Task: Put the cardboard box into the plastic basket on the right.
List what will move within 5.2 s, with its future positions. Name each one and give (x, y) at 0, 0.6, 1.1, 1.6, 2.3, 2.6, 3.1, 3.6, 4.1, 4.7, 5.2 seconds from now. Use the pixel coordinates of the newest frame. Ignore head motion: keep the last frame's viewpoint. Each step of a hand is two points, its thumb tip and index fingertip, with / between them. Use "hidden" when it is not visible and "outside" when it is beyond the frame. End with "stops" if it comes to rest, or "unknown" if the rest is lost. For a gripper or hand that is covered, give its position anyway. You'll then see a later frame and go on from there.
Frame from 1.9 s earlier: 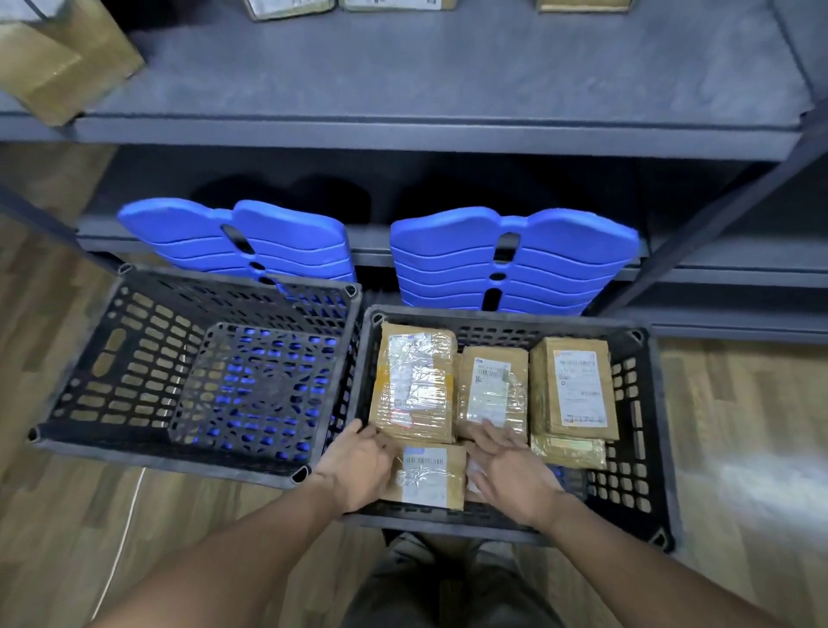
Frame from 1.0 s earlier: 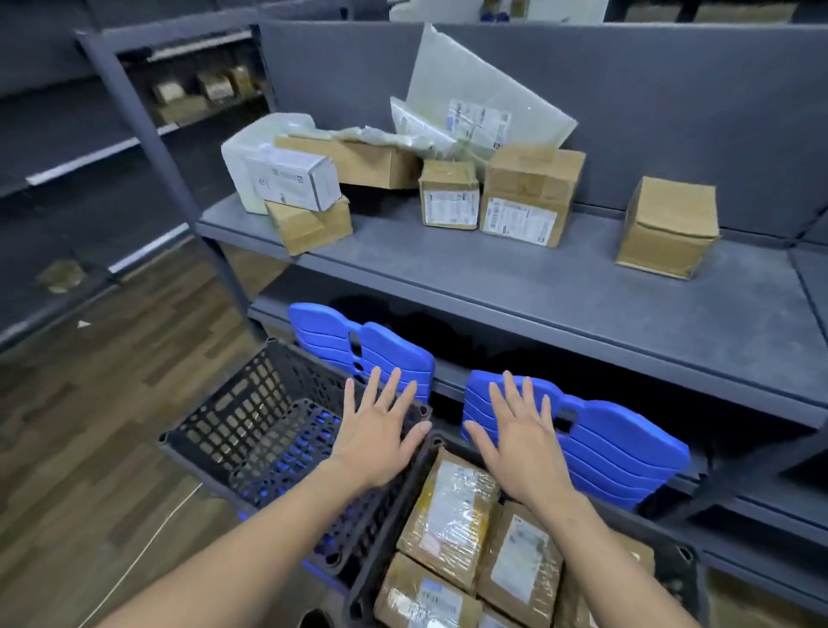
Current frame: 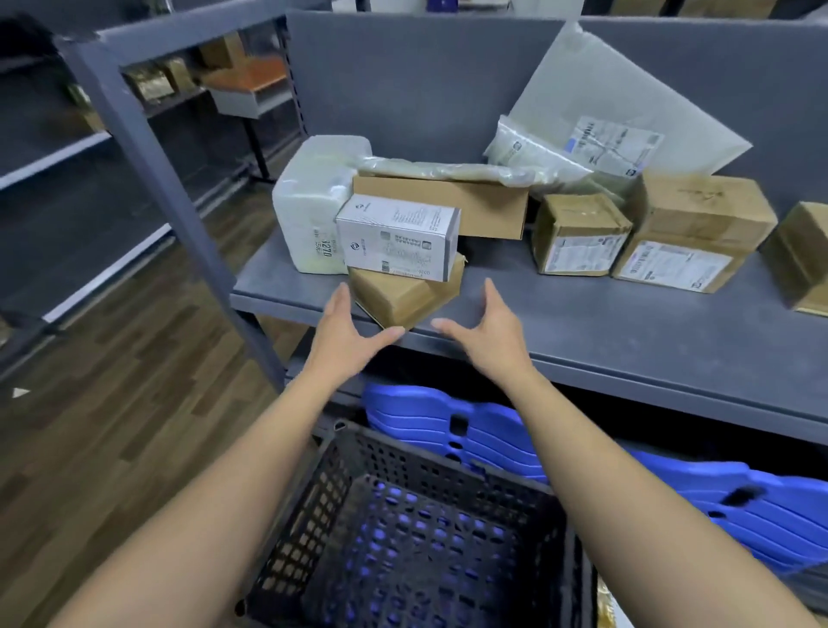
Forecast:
small brown cardboard box with blue-marked label: (405, 295) (417, 275) (430, 289) (434, 297) (414, 339) (416, 336) (514, 365) (722, 497) outside outside outside
left hand: (402, 331)/(340, 287) (374, 250)/(389, 281) (377, 271)/(393, 309) (387, 263)/(396, 268) (378, 302)/(396, 307) (376, 301)/(395, 305) (469, 325)/(479, 307) (696, 461)/(690, 433) (826, 496)/(806, 471) outside outside
right hand: (430, 323)/(489, 282) (441, 295)/(466, 248) (453, 293)/(479, 255) (454, 329)/(470, 331) (442, 359)/(445, 338) (439, 375)/(453, 342) (531, 445)/(552, 378) (803, 618)/(778, 513) outside outside outside

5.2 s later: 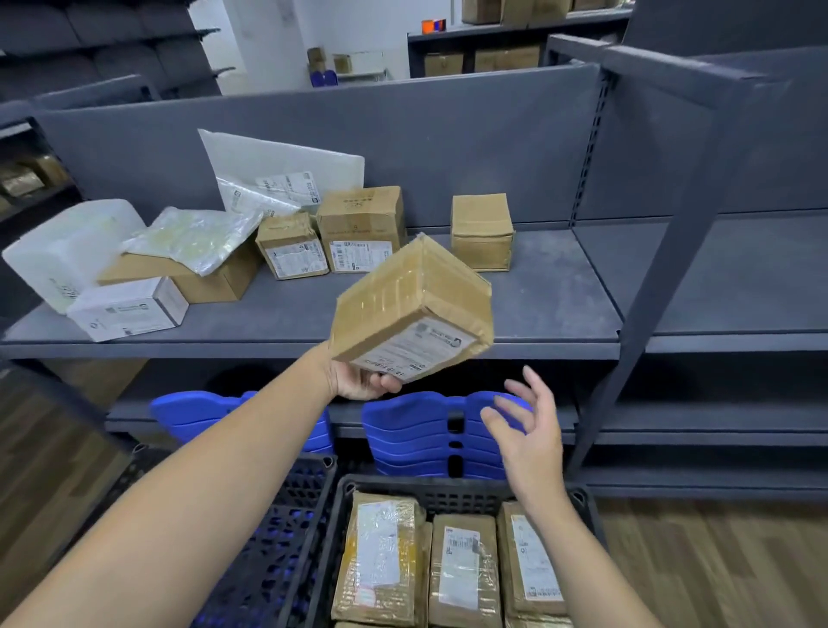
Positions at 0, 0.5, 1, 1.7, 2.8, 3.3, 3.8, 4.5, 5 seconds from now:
small brown cardboard box with blue-marked label: (413, 312) (446, 326) (450, 364) (476, 457) (492, 625) outside outside outside outside
left hand: (397, 346)/(412, 357) (383, 308)/(421, 350) (420, 352)/(415, 341) (440, 444)/(428, 411) (465, 623)/(446, 570) outside/(453, 612) outside/(444, 603) outside/(461, 590) (454, 587)/(444, 557)
right hand: (484, 410)/(520, 368) (446, 377)/(493, 341) (473, 390)/(513, 364) (486, 483)/(499, 425) (513, 608)/(508, 592) outside outside outside (484, 572)/(499, 556)

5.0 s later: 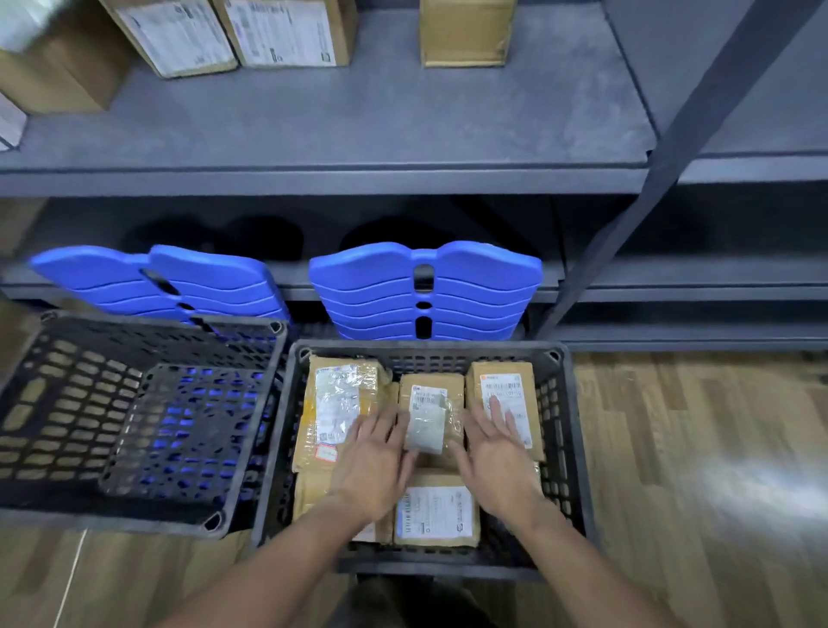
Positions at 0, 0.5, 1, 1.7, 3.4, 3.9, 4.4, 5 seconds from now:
larger taped cardboard box with printed text: (287, 31) (287, 31) (287, 31) outside (249, 44) (267, 50) (281, 55) (323, 69)
left hand: (417, 447)/(408, 417) (352, 359)/(333, 303) (256, 265)/(238, 234) (244, 13)/outside unknown
right hand: (448, 434)/(466, 415) (406, 347)/(431, 297) (340, 255)/(360, 224) (301, 25)/outside unknown

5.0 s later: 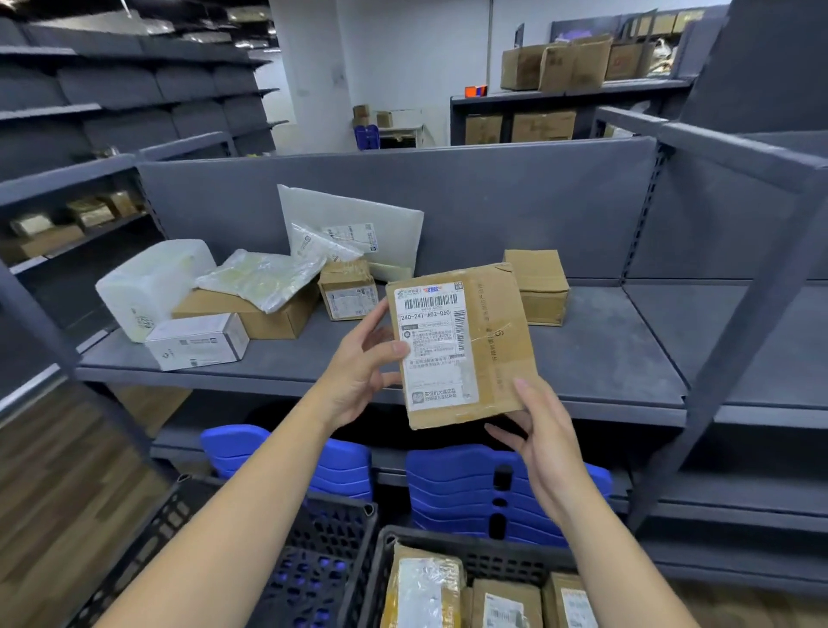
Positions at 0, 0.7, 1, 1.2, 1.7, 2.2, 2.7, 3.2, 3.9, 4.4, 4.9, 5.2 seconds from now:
larger taped cardboard box with printed text: (462, 346) (478, 356) (464, 358) (467, 366) (458, 378) (477, 363) (494, 350) (508, 380) (531, 494) (533, 553) outside (515, 620)
left hand: (412, 349)/(407, 305) (395, 392)/(413, 306) (375, 389)/(419, 364) (395, 402)/(412, 343) (400, 391)/(379, 321) (327, 355)/(354, 343) (376, 328)/(393, 313) (449, 428)/(443, 377) (487, 487)/(485, 461) (513, 622)/(487, 510) outside/(484, 576) outside/(480, 584)
right hand: (514, 380)/(503, 366) (572, 332)/(514, 323) (530, 355)/(502, 332) (543, 338)/(499, 331) (496, 399)/(487, 348) unknown

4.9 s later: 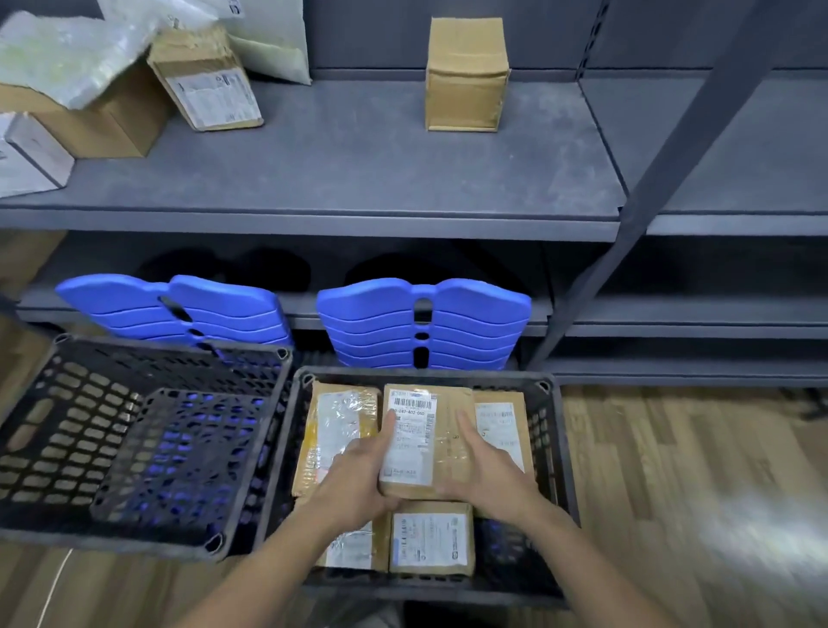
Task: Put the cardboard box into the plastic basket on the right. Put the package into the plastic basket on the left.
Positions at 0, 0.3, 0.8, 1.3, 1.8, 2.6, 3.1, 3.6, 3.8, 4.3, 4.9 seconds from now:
larger taped cardboard box with printed text: (428, 440) (426, 432) (424, 416) stops
glossy white plastic package with red sticker: (67, 54) (67, 54) (67, 54) (67, 54) (67, 54) (67, 54) (67, 54) (67, 54) (67, 54) (67, 54) (21, 43)
left hand: (406, 503)/(392, 402) (412, 480)/(395, 408) (419, 470)/(403, 414) (389, 471)/(418, 420) (432, 470)/(413, 412) (396, 483)/(370, 401) (347, 401)/(333, 382) (165, 340)/(175, 296) (85, 314)/(116, 277) (39, 240)/(30, 195) (64, 240)/(55, 195)
right hand: (433, 488)/(461, 405) (429, 484)/(456, 408) (438, 473)/(459, 420) (456, 500)/(462, 450) (447, 478)/(464, 425) (468, 486)/(483, 423) (389, 393)/(407, 359) (200, 321)/(264, 295) (188, 314)/(214, 279) (110, 182)/(94, 123) (50, 74)/(50, 59)

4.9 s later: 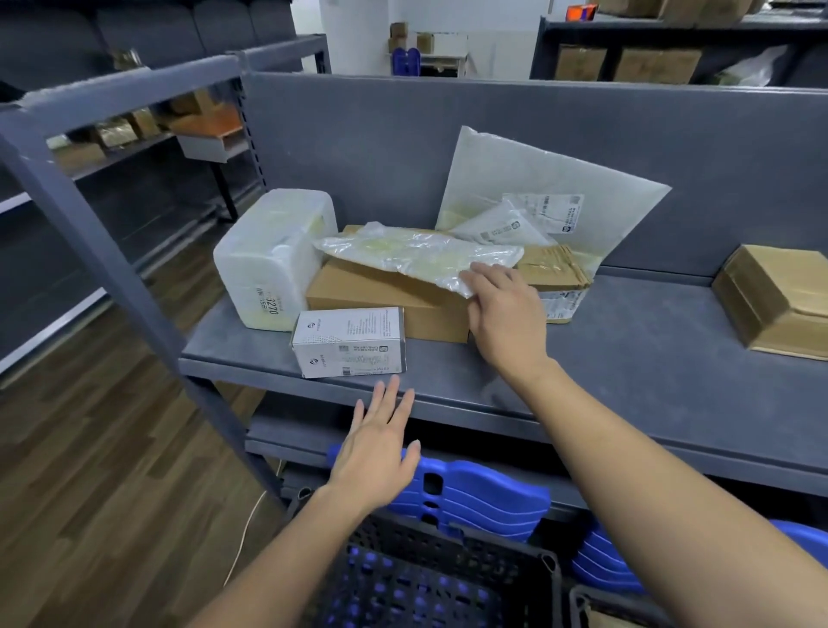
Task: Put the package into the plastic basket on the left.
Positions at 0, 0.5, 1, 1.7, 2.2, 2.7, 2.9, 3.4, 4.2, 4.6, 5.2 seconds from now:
glossy white plastic package with red sticker: (420, 255) (425, 221) (458, 339) (468, 476) (436, 358) (414, 347) (413, 309) (429, 342) (538, 333) (486, 312) (476, 275)
left hand: (416, 433)/(407, 382) (451, 377)/(429, 351) (443, 362)/(442, 336) (403, 446)/(418, 365) (407, 421)/(412, 397) (394, 434)/(394, 401) (390, 417)/(387, 385) (388, 464)/(393, 411) (240, 385)/(333, 388) (322, 401)/(324, 405) (314, 386)/(301, 378)
right hand: (481, 300)/(466, 280) (555, 278)/(546, 290) (529, 415)/(521, 397) (476, 448)/(481, 451) (493, 379)/(552, 341) (485, 404)/(476, 390) (490, 387)/(482, 372) (548, 398)/(550, 349) (527, 384)/(519, 375) (509, 368)/(509, 383) (516, 388)/(690, 360)

